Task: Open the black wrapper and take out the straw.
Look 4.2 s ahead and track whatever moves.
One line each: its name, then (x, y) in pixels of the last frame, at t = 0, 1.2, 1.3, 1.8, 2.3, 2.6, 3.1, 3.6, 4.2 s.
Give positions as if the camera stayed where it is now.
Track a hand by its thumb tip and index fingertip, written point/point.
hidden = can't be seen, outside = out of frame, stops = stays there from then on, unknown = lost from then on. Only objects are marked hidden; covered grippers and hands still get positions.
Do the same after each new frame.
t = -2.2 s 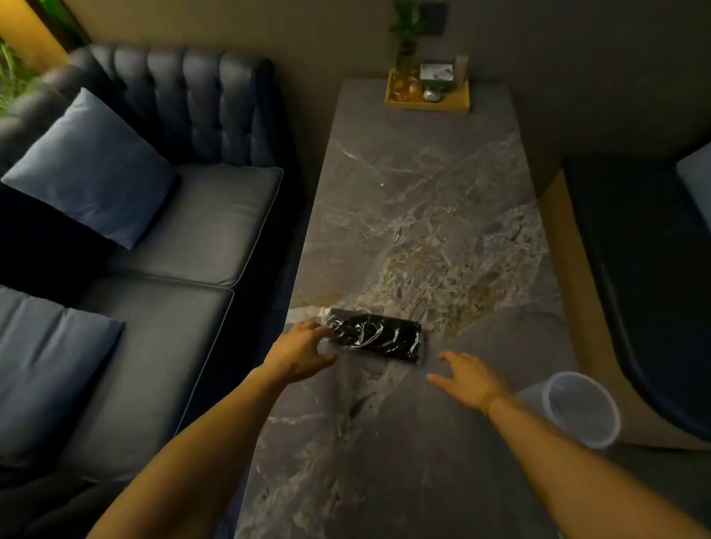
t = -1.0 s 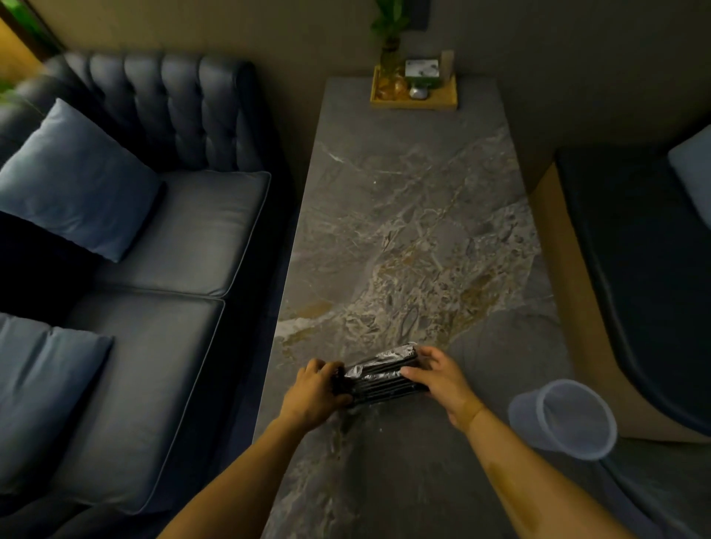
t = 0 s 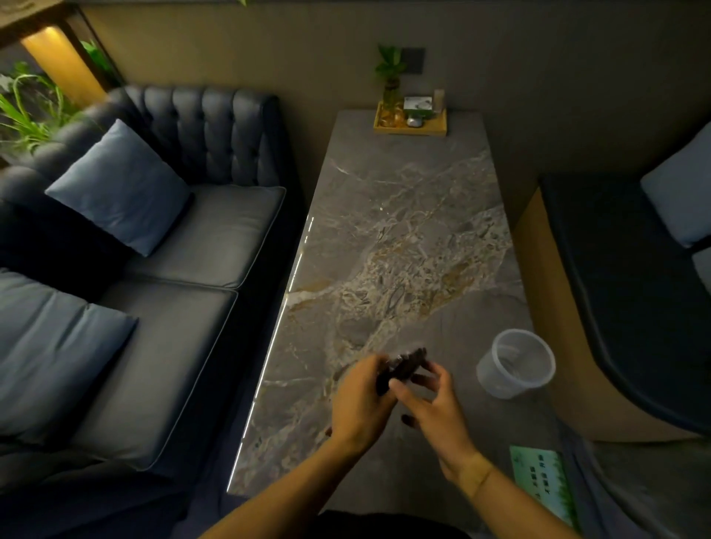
bundle of black straws: (391, 383) (434, 437) (435, 437) (428, 437) (420, 425) (407, 442) (398, 446) (393, 434) (391, 412)
clear plastic wrapper: (391, 383) (433, 423) (433, 425) (425, 422) (416, 415) (410, 439) (401, 437) (399, 428) (399, 410)
left hand: (404, 382)/(395, 373) (404, 362)/(408, 355) (401, 348)/(404, 345) (386, 327)/(384, 327) (390, 359)/(392, 358) (393, 380)/(392, 379) (397, 390)/(392, 386) (390, 381)/(389, 379) (382, 368)/(384, 367)
right hand: (391, 384)/(418, 360) (416, 416)/(406, 370) (415, 414)/(405, 369) (410, 417)/(399, 375) (400, 407)/(415, 355) (383, 410)/(398, 366) (391, 403)/(394, 379) (404, 381)/(403, 380) (427, 356)/(421, 358)

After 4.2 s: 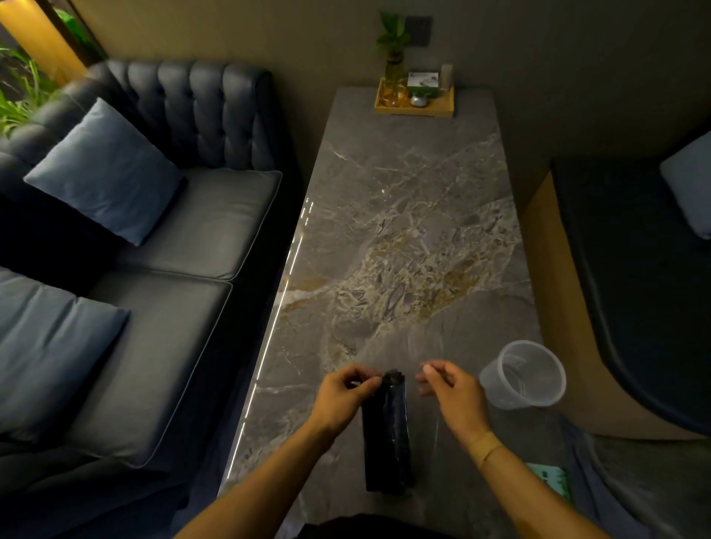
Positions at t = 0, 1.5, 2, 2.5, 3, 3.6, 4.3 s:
bundle of black straws: (387, 433) (379, 439) (366, 424) (385, 435) (377, 393) (389, 374) (381, 410)
clear plastic wrapper: (396, 431) (383, 439) (374, 438) (382, 450) (381, 420) (376, 411) (381, 415)
left hand: (378, 382)/(380, 382) (385, 407)/(378, 388) (376, 376)/(356, 342) (387, 380)/(388, 379) (358, 358)/(360, 359) (385, 364)/(383, 369) (342, 411)/(350, 376)
right hand: (427, 371)/(420, 373) (398, 366)/(399, 334) (398, 377)/(400, 380) (383, 399)/(384, 390) (425, 359)/(425, 366) (392, 326)/(429, 371) (401, 360)/(407, 374)

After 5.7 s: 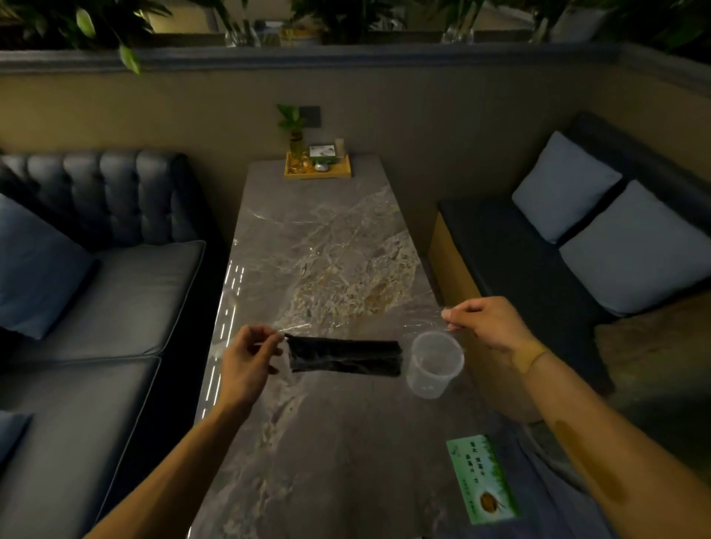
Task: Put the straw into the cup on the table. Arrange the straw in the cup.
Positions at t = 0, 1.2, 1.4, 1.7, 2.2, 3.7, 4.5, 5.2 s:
bundle of black straws: (344, 356) (371, 337) (372, 333) (378, 327) (409, 336) (431, 348) stops
clear plastic wrapper: (358, 345) (387, 322) (395, 316) (405, 309) (429, 304) (445, 285) (345, 270) (270, 441)
left hand: (278, 337)/(276, 337) (305, 284)/(307, 280) (318, 272)/(320, 268) (342, 251)/(344, 251) (388, 242)/(391, 242) (463, 219)/(465, 217) (295, 198)/(294, 194) (178, 444)/(180, 445)
right hand: (445, 314)/(447, 320) (460, 323)/(458, 328) (466, 326)/(463, 331) (474, 333)/(473, 338) (487, 349)/(485, 352) (474, 355)/(473, 357) (427, 310)/(426, 314) (328, 382)/(334, 392)

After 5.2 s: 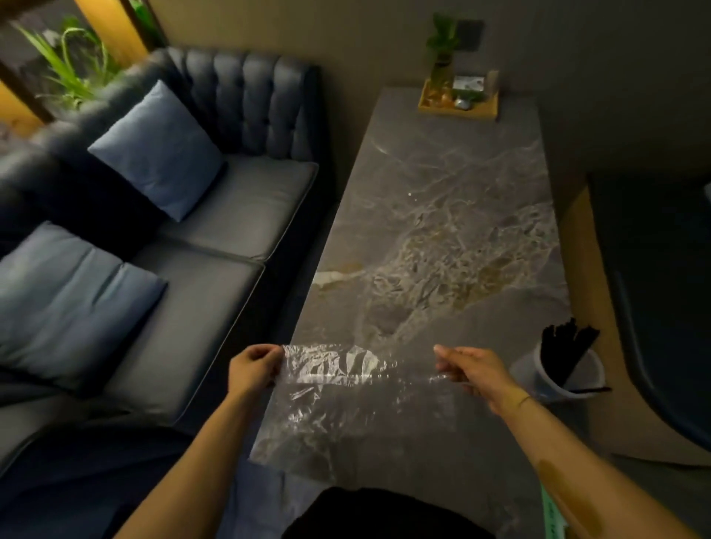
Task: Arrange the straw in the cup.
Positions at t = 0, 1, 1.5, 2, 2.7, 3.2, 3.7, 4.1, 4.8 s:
bundle of black straws: (564, 353) (564, 353) (564, 353) (564, 353) (566, 346) (562, 346) (564, 353) (549, 350) (551, 350)
clear plastic wrapper: (364, 387) (362, 403) stops
left hand: (282, 356)/(284, 357) (293, 367)/(291, 367) (398, 379)/(395, 369) (500, 405)/(490, 371) (610, 381)/(585, 302) (615, 355)/(588, 318) (602, 349)/(591, 320) (561, 332)/(550, 299) (579, 374)/(564, 324)
right hand: (434, 352)/(437, 363) (433, 373)/(437, 376) (497, 413)/(499, 411) (610, 434)/(615, 405) (560, 375)/(572, 322) (555, 355)/(556, 336) (547, 365)/(556, 330) (541, 358)/(553, 334) (542, 364)/(552, 333)

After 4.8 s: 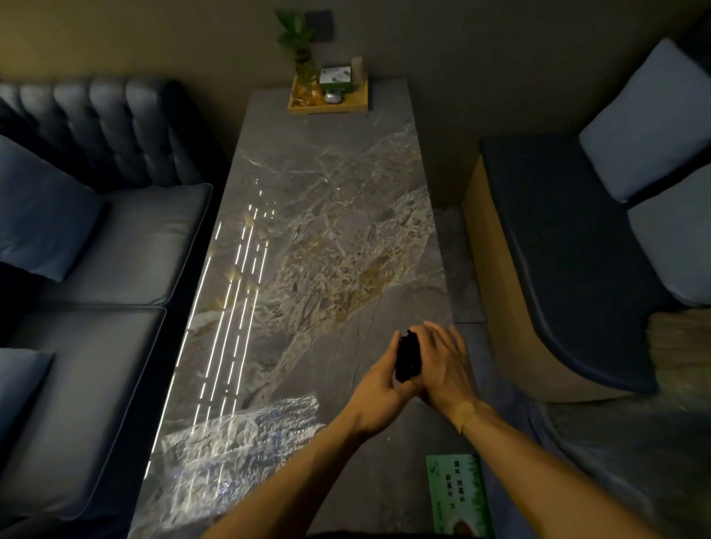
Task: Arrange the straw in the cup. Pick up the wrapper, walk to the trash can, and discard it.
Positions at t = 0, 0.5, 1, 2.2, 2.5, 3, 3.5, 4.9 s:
bundle of black straws: (408, 356) (409, 355) (423, 358) stops
clear plastic wrapper: (238, 456) (238, 456) (238, 456) (238, 456) (238, 456) (239, 465) (264, 475) outside
left hand: (422, 381)/(408, 329) (417, 389)/(413, 340) (389, 419)/(378, 373) (186, 496)/(191, 481) (172, 450)/(172, 430) (193, 450)/(190, 434) (198, 464)/(195, 460) outside
right hand: (402, 372)/(410, 336) (399, 379)/(411, 333) (432, 410)/(461, 340) (315, 473)/(325, 434) (294, 464)/(322, 410) (314, 472)/(321, 453) (341, 448)/(343, 452) outside

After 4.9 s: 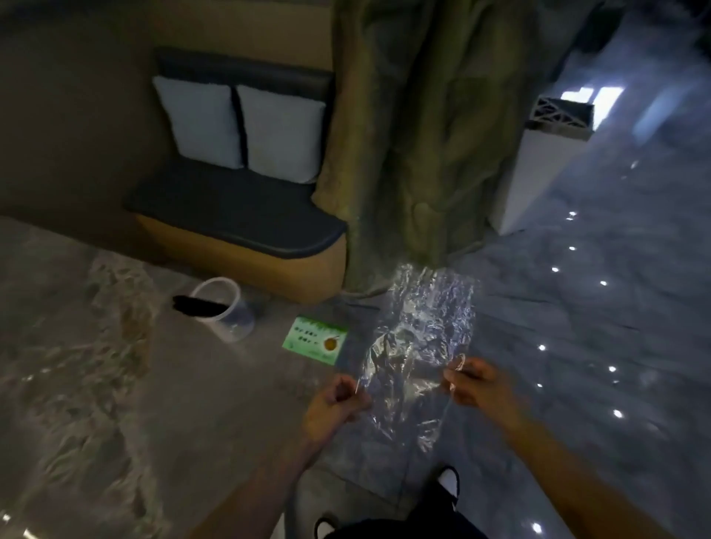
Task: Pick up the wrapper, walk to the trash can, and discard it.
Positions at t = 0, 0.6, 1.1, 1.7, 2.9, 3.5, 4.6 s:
clear plastic wrapper: (418, 350) (573, 319) (583, 270) (592, 195) (701, 134) (686, 98) (690, 65)
left hand: (368, 402)/(359, 395) (537, 330)/(534, 323) (540, 272)/(546, 270) (554, 196)/(554, 192) (662, 138)/(661, 140) (655, 103)/(657, 102) (665, 80)/(665, 81)
right hand: (447, 374)/(446, 373) (605, 340)/(603, 339) (620, 288)/(619, 284) (626, 209)/(624, 206) outside outside outside/(710, 60)

